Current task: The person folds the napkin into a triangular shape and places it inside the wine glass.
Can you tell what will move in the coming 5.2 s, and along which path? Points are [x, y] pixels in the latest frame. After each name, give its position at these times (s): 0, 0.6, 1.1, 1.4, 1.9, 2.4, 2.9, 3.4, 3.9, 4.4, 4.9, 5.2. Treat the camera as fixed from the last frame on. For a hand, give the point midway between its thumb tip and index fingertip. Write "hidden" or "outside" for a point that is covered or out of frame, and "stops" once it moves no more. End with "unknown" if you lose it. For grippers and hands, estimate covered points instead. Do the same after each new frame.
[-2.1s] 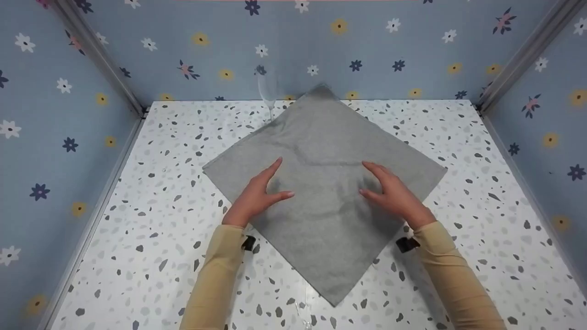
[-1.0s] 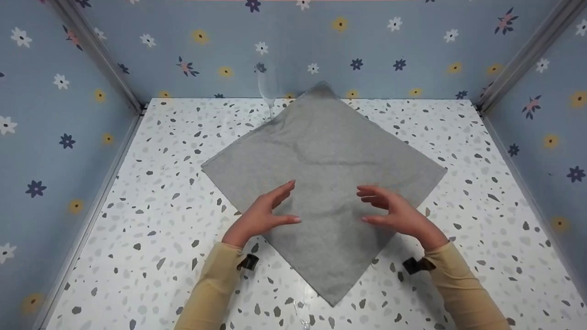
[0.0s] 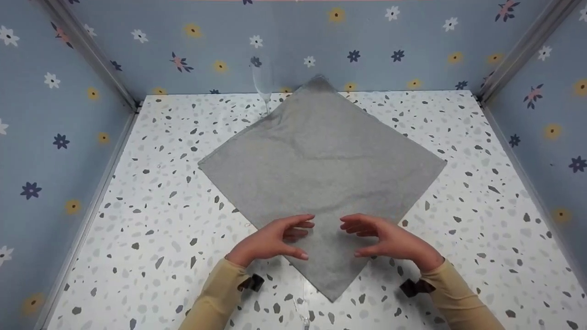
left hand: [305, 231] [310, 239] [309, 241] [309, 240] [309, 240] [307, 241] [307, 237] [305, 228] [306, 224] [305, 227] [301, 224] [300, 219]
right hand: [342, 232] [338, 242] [338, 242] [336, 241] [334, 236] [330, 226] [332, 224] [331, 236] [335, 232] [339, 222] [340, 219] [342, 214]

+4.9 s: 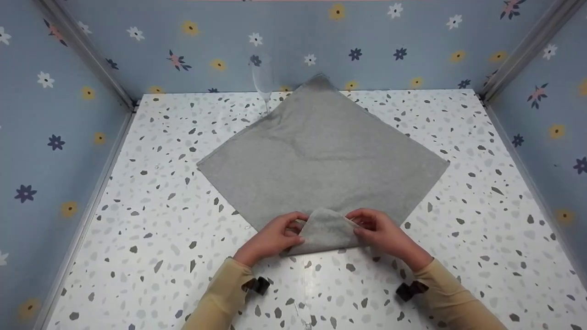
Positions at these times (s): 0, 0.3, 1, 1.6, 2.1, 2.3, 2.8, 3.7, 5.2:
gray cloth napkin: [323, 171] [323, 169] [322, 166] [322, 164] [321, 164] [321, 164] [322, 173] [324, 190] [323, 177]
left hand: [302, 226] [301, 221] [299, 187] [295, 169] [294, 170] [294, 171] [295, 182] [291, 203] [285, 167]
right hand: [342, 221] [344, 217] [344, 187] [339, 166] [338, 167] [339, 168] [340, 181] [347, 202] [351, 165]

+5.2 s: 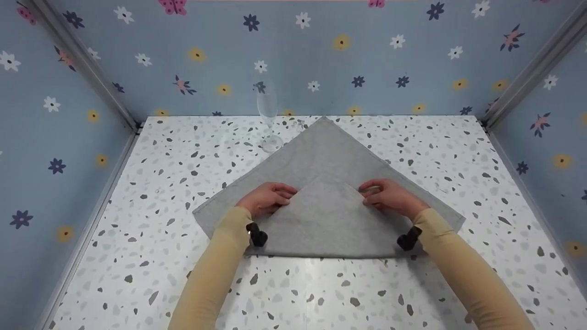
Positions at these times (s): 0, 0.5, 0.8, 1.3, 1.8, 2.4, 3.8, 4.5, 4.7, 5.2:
gray cloth napkin: [327, 204] [326, 203] [327, 203] [329, 210] [329, 219] [329, 218] [329, 207] [329, 220] stops
left hand: [287, 193] [286, 193] [285, 193] [284, 201] [283, 209] [281, 211] [276, 184] [273, 199] stops
right hand: [354, 192] [358, 186] [358, 189] [360, 198] [360, 205] [358, 199] [364, 182] [367, 198] stops

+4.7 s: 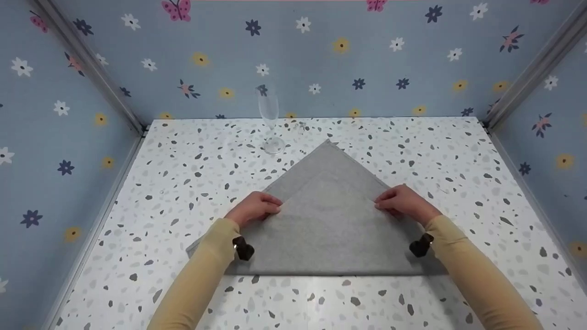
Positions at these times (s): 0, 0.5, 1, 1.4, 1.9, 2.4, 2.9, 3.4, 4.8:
left hand: [275, 203] [276, 202] [275, 188] [278, 177] [272, 181] [269, 184] [271, 178] [271, 176] [269, 182]
right hand: [368, 201] [367, 198] [366, 186] [366, 177] [365, 177] [363, 174] [362, 171] stops

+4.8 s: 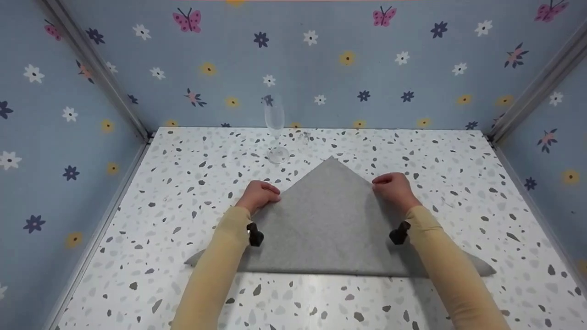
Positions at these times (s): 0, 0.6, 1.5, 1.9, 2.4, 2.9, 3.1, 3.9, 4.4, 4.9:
left hand: [273, 192] [265, 194] [258, 200] [255, 200] [276, 202] [290, 228] [292, 232] [292, 237] [316, 255] [324, 279]
right hand: [367, 181] [373, 184] [384, 191] [388, 193] [388, 198] [373, 226] [368, 233] [366, 239] [350, 251] [325, 282]

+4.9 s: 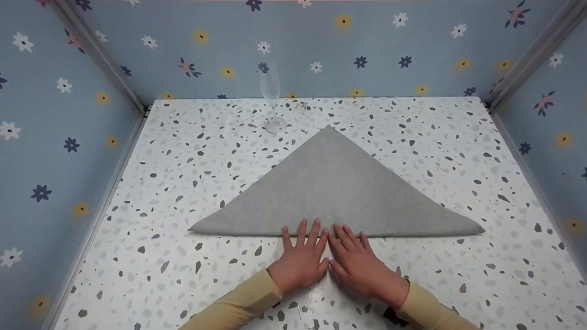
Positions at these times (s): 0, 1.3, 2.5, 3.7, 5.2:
left hand: [321, 239] [320, 230] [261, 214] [291, 187] [295, 182]
right hand: [321, 242] [322, 232] [390, 221] [380, 208] [368, 205]

